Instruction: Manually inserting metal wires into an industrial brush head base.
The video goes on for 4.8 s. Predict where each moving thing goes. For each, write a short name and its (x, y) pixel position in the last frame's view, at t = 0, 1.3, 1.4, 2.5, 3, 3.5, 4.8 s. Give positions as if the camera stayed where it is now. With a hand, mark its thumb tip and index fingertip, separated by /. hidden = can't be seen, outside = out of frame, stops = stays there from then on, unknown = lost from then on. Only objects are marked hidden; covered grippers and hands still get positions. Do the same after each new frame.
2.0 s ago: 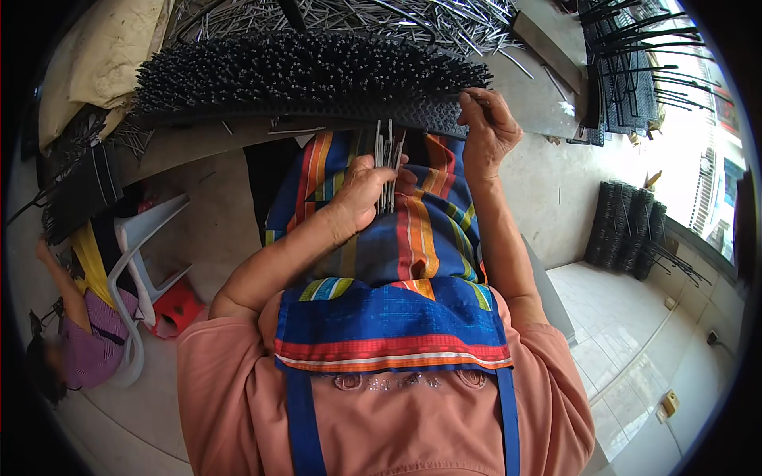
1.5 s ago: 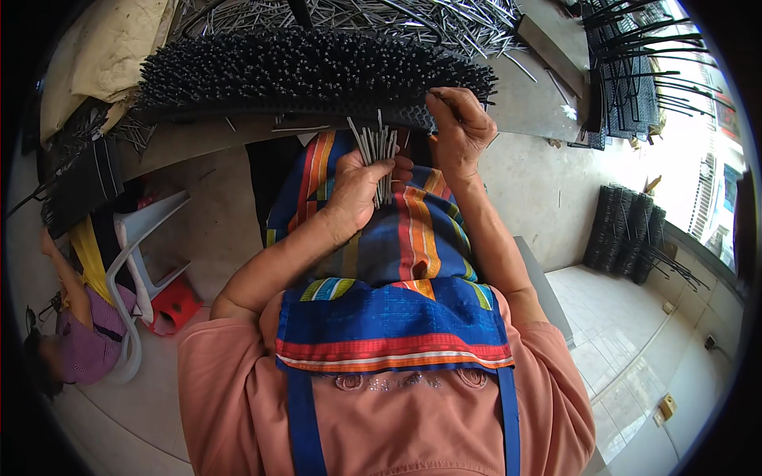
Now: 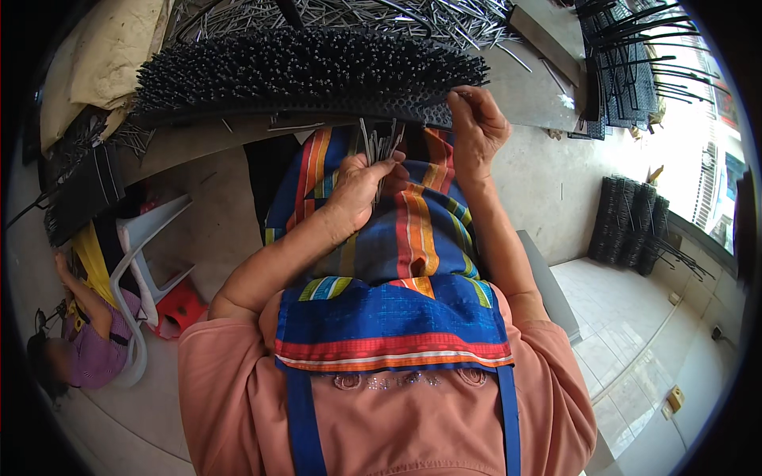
small bundle of metal wires: (381, 151) (378, 151) (379, 150) (382, 145) (397, 147) (389, 154) (396, 145)
left hand: (391, 159)/(401, 157) (393, 153)/(402, 145) (393, 154)/(402, 146) (397, 153)/(406, 144) (414, 156)/(425, 151) (400, 153)/(409, 151) (409, 146)/(418, 142)
right hand: (451, 96)/(453, 94) (425, 107)/(429, 102) (424, 103)/(428, 97) (430, 102)/(437, 100) (417, 137)/(420, 137) (468, 92)/(472, 90) (453, 112)/(453, 113)

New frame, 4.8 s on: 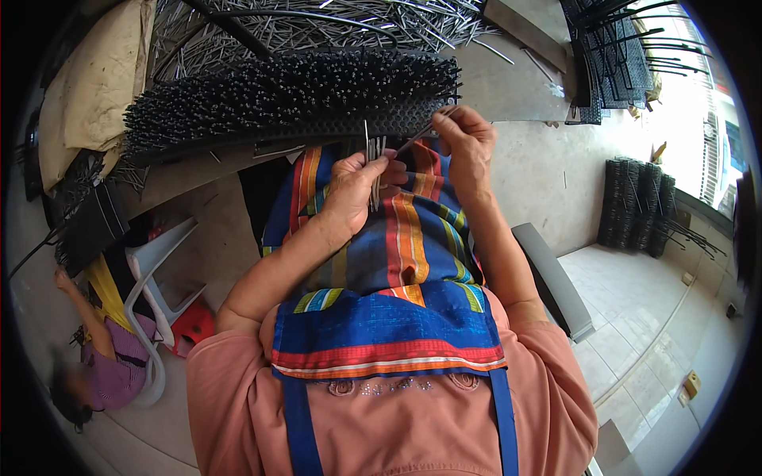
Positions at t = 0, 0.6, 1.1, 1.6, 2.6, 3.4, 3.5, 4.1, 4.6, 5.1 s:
small bundle of metal wires: (375, 161) (384, 168) (381, 170) (392, 153) (400, 161) (404, 157) (399, 142) (397, 148) (419, 152) hidden
left hand: (388, 161)/(397, 155) (390, 174)/(399, 163) (391, 178)/(397, 173) (401, 157)/(407, 150) (405, 167)/(417, 161) (417, 165)/(428, 164) (412, 160)/(425, 162) (406, 163)/(418, 166) (424, 167)/(434, 167) (408, 163)/(415, 154)
right hand: (429, 121)/(429, 122) (448, 92)/(451, 89) (434, 94)/(438, 87) (439, 92)/(441, 85) (459, 90)/(462, 88) (418, 143)/(421, 145) (432, 134)/(433, 136) (463, 100)/(465, 95) (426, 132)/(427, 133) (424, 99)/(426, 91)

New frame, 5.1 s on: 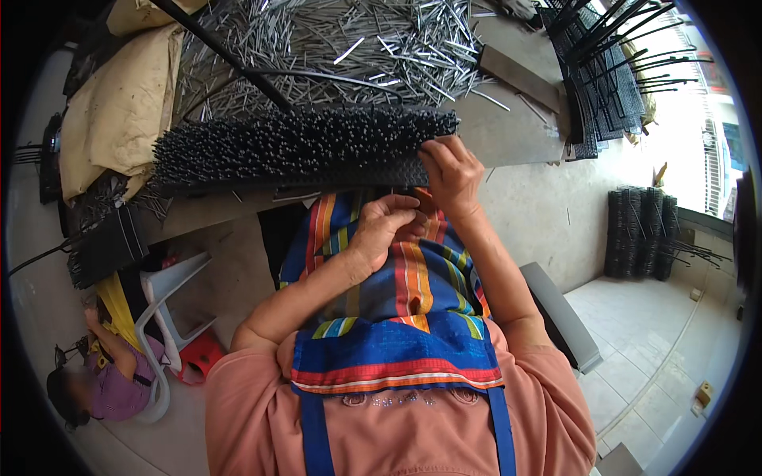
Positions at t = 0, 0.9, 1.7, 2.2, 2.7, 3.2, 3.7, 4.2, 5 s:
large bundle of metal wires: hidden hidden outside outside (376, 10) (392, 11) (401, 29) (427, 102) (394, 233)
left hand: (413, 210)/(420, 202) (349, 77)/(374, 31) (357, 15)/(353, 9) outside outside (412, 24)/(408, 16) (398, 53)/(395, 40) (444, 104)/(451, 86) (406, 263)/(413, 246)
right hand: (427, 152)/(428, 145) (443, 209)/(446, 205) (468, 161)/(469, 157) (418, 2)/(398, 4) (446, 39)/(447, 38) (415, 14)/(408, 19) (475, 7)/(468, 13) (456, 55)/(449, 31) (435, 164)/(464, 146)

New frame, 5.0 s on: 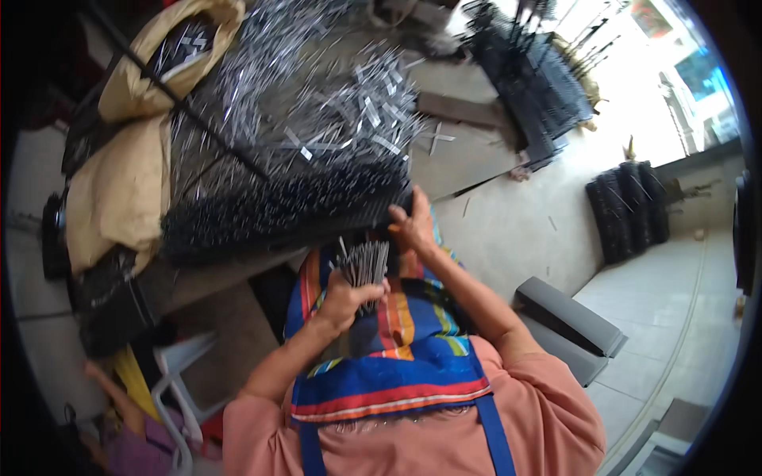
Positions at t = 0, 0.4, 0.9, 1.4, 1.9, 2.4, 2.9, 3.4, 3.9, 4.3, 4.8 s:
large bundle of metal wires: (364, 269) (344, 257) (341, 272) (323, 274) (318, 273) (321, 271) (322, 267) stops
left hand: (381, 292)/(384, 276) (364, 269)/(357, 249) (361, 281)/(355, 264) (339, 283)/(334, 267) (336, 281)/(331, 264) (338, 281)/(333, 261) (340, 273)/(333, 260) (342, 275)/(336, 258) stops
right hand: (392, 209)/(413, 186) (392, 207)/(404, 182) (356, 252)/(359, 254) (333, 216)/(329, 213) (318, 214)/(313, 209) (334, 242)/(332, 238) (337, 207)/(333, 203) (334, 216)/(331, 211) (341, 206)/(340, 202) (334, 214)/(331, 209) (341, 237)/(343, 235)

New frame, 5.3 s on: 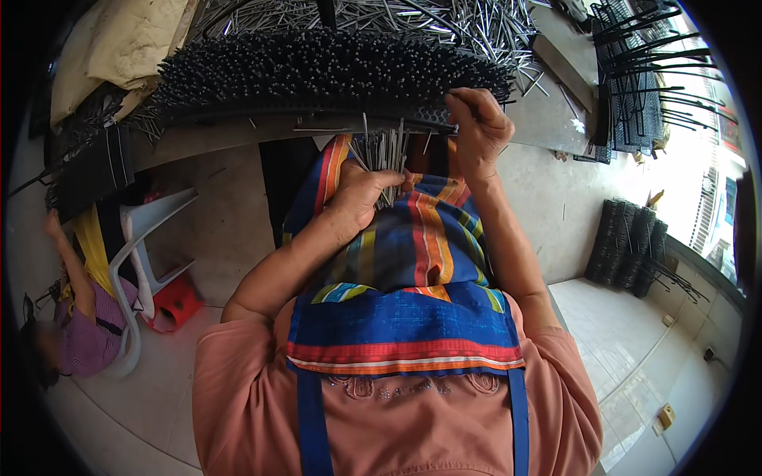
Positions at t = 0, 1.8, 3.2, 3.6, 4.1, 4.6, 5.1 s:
large bundle of metal wires: (382, 157) (387, 172) (379, 160) (384, 157) (386, 159) (357, 160) (357, 159)
single metal wire: hidden hidden hidden hidden (419, 152) (400, 103) hidden
left hand: (402, 174)/(399, 155) (402, 193)/(409, 177) (395, 181)/(400, 162) (399, 177)/(405, 159) (403, 182)/(409, 158) (379, 173)/(380, 157) (378, 172)/(378, 157)
right hand: (454, 98)/(456, 95) (454, 109)/(456, 103) (453, 99)/(455, 96) (450, 93)/(454, 88) (439, 130)/(440, 125) (420, 95)/(423, 93) (413, 97)/(416, 94)

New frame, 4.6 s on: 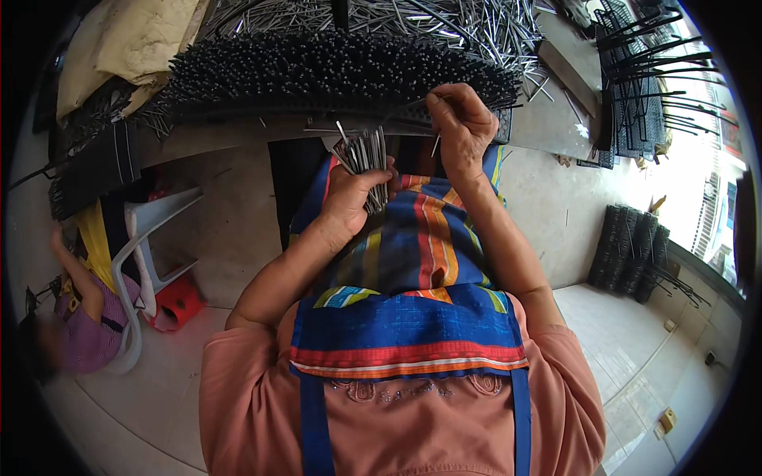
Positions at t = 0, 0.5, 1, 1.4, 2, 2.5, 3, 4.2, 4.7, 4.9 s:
large bundle of metal wires: (367, 161) (366, 160) (366, 159) (371, 164) (373, 169) (376, 162) (385, 165) (389, 160) stops
left hand: (388, 175)/(389, 159) (387, 174)/(387, 158) (388, 170)/(388, 159) (397, 175)/(397, 161) (394, 184)/(395, 170) (397, 175)/(397, 166) (408, 178)/(409, 163) (404, 178)/(410, 164) (402, 173)/(406, 157) (404, 173)/(408, 155)
right hand: (430, 98)/(432, 95) (423, 100)/(425, 97) (406, 107)/(410, 101) (407, 141)/(409, 145) (429, 104)/(434, 99) (416, 99)/(415, 91) (411, 151)/(412, 142) (433, 111)/(436, 102) stops

